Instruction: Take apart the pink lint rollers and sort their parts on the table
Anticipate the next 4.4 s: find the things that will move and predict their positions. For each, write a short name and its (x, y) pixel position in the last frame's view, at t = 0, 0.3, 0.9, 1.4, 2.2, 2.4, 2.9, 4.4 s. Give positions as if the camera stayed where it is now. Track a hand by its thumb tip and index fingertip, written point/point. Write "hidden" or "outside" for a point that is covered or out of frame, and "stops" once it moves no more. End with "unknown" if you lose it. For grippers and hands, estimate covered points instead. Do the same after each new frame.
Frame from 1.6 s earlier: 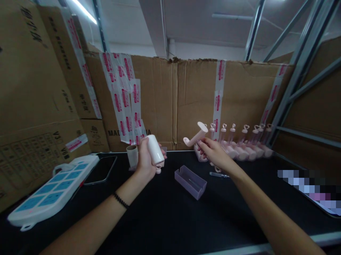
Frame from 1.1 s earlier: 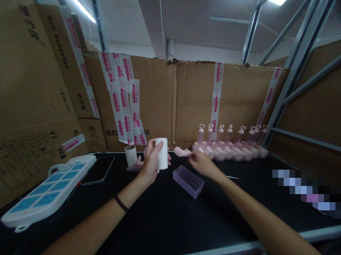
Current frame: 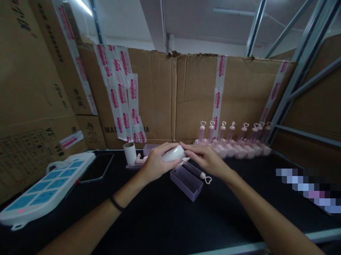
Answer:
white lint roll: (173, 154) (175, 155) (168, 153) (165, 144) (166, 145) (166, 144) (165, 144) hidden
round pink end cap: hidden hidden (193, 144) hidden hidden hidden hidden (147, 178)
round pink end cap: hidden hidden hidden hidden hidden (181, 152) (180, 152) (135, 186)
left hand: (183, 160)/(184, 146) (185, 162)/(186, 148) (173, 143)/(171, 136) (163, 138)/(158, 135) (166, 141)/(159, 138) stops
right hand: (187, 154)/(178, 145) (188, 157)/(179, 146) (193, 143)/(189, 140) (177, 155)/(172, 151) (180, 154)/(175, 149) (182, 154)/(175, 151) (179, 152)/(175, 151) (181, 154)/(182, 157)

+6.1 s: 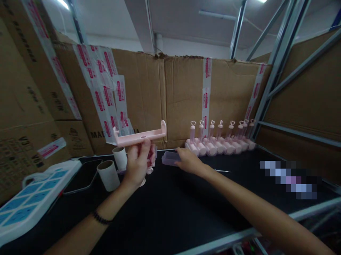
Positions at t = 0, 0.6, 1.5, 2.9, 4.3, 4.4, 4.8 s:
pink roller frame: (140, 137) (168, 158) (175, 171) (183, 179) (186, 180) (186, 180) (188, 185)
clear-handled screwdriver: (220, 171) (205, 169) (205, 155) (204, 157) (203, 154) (201, 154) (198, 156)
left hand: (151, 140)/(153, 148) (172, 162)/(169, 161) (178, 178)/(180, 174) (184, 185)/(182, 193) (181, 185)/(184, 192) (183, 186)/(185, 191) (186, 191)/(185, 197)
right hand: (177, 163)/(176, 155) (205, 168)/(204, 165) (215, 157)/(216, 154) (214, 154)/(214, 153) (212, 151)/(211, 151) (210, 150)/(210, 151) (206, 151)/(205, 153)

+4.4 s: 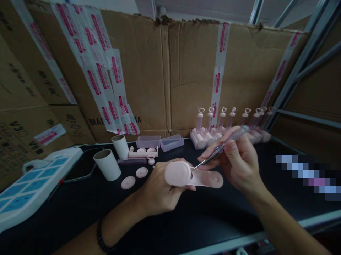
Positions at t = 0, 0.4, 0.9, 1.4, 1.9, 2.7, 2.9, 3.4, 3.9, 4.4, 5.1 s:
clear-handled screwdriver: (223, 147) (218, 148) (221, 148) (224, 147) (223, 147) (232, 154) (225, 149) (227, 151) (225, 150) (218, 151) (220, 150)
left hand: (189, 183)/(191, 189) (192, 188)/(190, 194) (196, 185)/(196, 186) (194, 183)/(193, 187) (195, 184)/(191, 191) (193, 183)/(193, 182) (193, 185)/(191, 187) (193, 184)/(191, 188) (195, 186)/(193, 187) (196, 189)/(189, 191) (194, 186)/(190, 188)
right hand: (227, 141)/(226, 142) (220, 142)/(218, 144) (230, 141)/(226, 141) (231, 138)/(227, 140) (228, 140)/(224, 142) (236, 150)/(233, 150) (231, 144)/(226, 146) (234, 145)/(230, 147) (233, 144)/(227, 146) (223, 144)/(219, 145) (225, 145)/(221, 147)

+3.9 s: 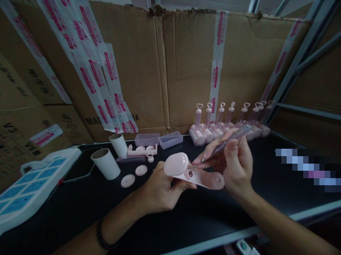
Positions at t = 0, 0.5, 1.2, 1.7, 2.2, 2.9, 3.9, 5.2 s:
pink roller frame: (192, 174) (193, 177) (191, 175) (191, 176) (189, 171) (175, 156) (164, 166) (118, 182)
translucent purple handle: hidden hidden hidden hidden hidden hidden (130, 139) (148, 129)
pink heart-shaped handle cap: hidden hidden hidden hidden hidden hidden (146, 147) (170, 126)
clear-handled screwdriver: (223, 146) (216, 147) (218, 145) (213, 146) (218, 150) (198, 153) hidden hidden
left hand: (193, 183)/(191, 184) (195, 186)/(188, 187) (192, 183)/(189, 185) (194, 183)/(190, 185) (195, 182)/(190, 180) (185, 165)/(187, 163) (123, 119)/(126, 116) (136, 124)/(133, 127)
right hand: (230, 139)/(225, 142) (221, 139)/(217, 141) (223, 140)/(219, 143) (218, 137)/(213, 141) (221, 148)/(218, 147) (186, 173)/(184, 162) (180, 162)/(181, 163) (179, 126)/(175, 133)

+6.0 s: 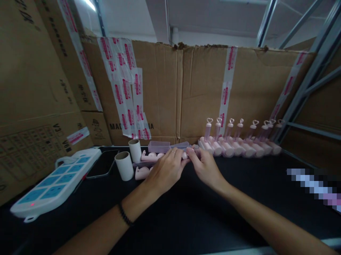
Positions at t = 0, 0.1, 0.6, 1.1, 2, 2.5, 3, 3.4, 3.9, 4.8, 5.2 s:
pink heart-shaped handle cap: (185, 155) (186, 155) (187, 156) (177, 157) (164, 158) stops
clear-handled screwdriver: (198, 151) (198, 150) (200, 152) (181, 159) hidden hidden hidden hidden (228, 168) (250, 171) (234, 179)
pink roller head with white roll: (206, 147) (206, 147) (206, 147) (206, 147) (206, 147) (206, 147) (208, 157) (208, 165) (211, 177) (231, 176) (222, 184)
translucent purple roller cover: hidden hidden hidden hidden hidden hidden (207, 162) (207, 170) (208, 183) (194, 164) (189, 148)
purple handle with heart cap: (208, 131) (208, 131) (208, 131) (208, 131) (208, 131) (209, 131) (212, 140) (214, 144) (224, 147) (248, 153) (225, 162)
left hand: (187, 160)/(185, 160) (188, 160)/(184, 160) (190, 162)/(185, 164) (168, 156)/(171, 152) (161, 164)/(161, 163) (163, 164)/(162, 165) (174, 159)/(171, 162) (194, 174)/(191, 166) (205, 184)/(201, 168) (190, 170)/(187, 159) (187, 152)/(186, 146)
right hand: (188, 149)/(190, 160) (188, 149)/(192, 161) (191, 152)/(195, 161) (178, 163)/(182, 165) (173, 158)/(179, 158) (204, 145)/(211, 143) (215, 159)/(219, 156) (212, 163)/(217, 163) (215, 174)/(213, 169) (236, 175)/(233, 169) (223, 185)/(221, 178)

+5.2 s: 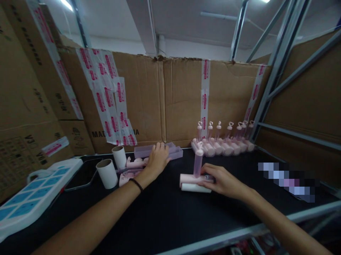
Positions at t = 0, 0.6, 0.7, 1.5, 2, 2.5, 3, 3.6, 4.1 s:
clear-handled screwdriver: (209, 178) (204, 164) (204, 165) (220, 178) stops
pink roller head with white roll: (196, 183) (191, 184) (192, 184) (173, 150) (174, 157) (172, 167) (175, 167) (174, 168) (168, 165)
purple handle with heart cap: (198, 163) (186, 169) stops
left hand: (171, 157)/(170, 151) (189, 191)/(188, 178) (188, 195)/(188, 178) (176, 160)/(170, 152) (178, 169)/(177, 159) (180, 171)/(179, 156) (177, 172)/(179, 158) (178, 170)/(179, 158) (176, 167)/(173, 154)
right hand: (200, 184)/(200, 179) (207, 163)/(206, 168) (206, 165)/(206, 170) (205, 163)/(202, 154) (187, 154)/(183, 146) (180, 164)/(176, 163) (181, 165)/(178, 164) (180, 162)/(178, 164) (176, 159)/(176, 162)

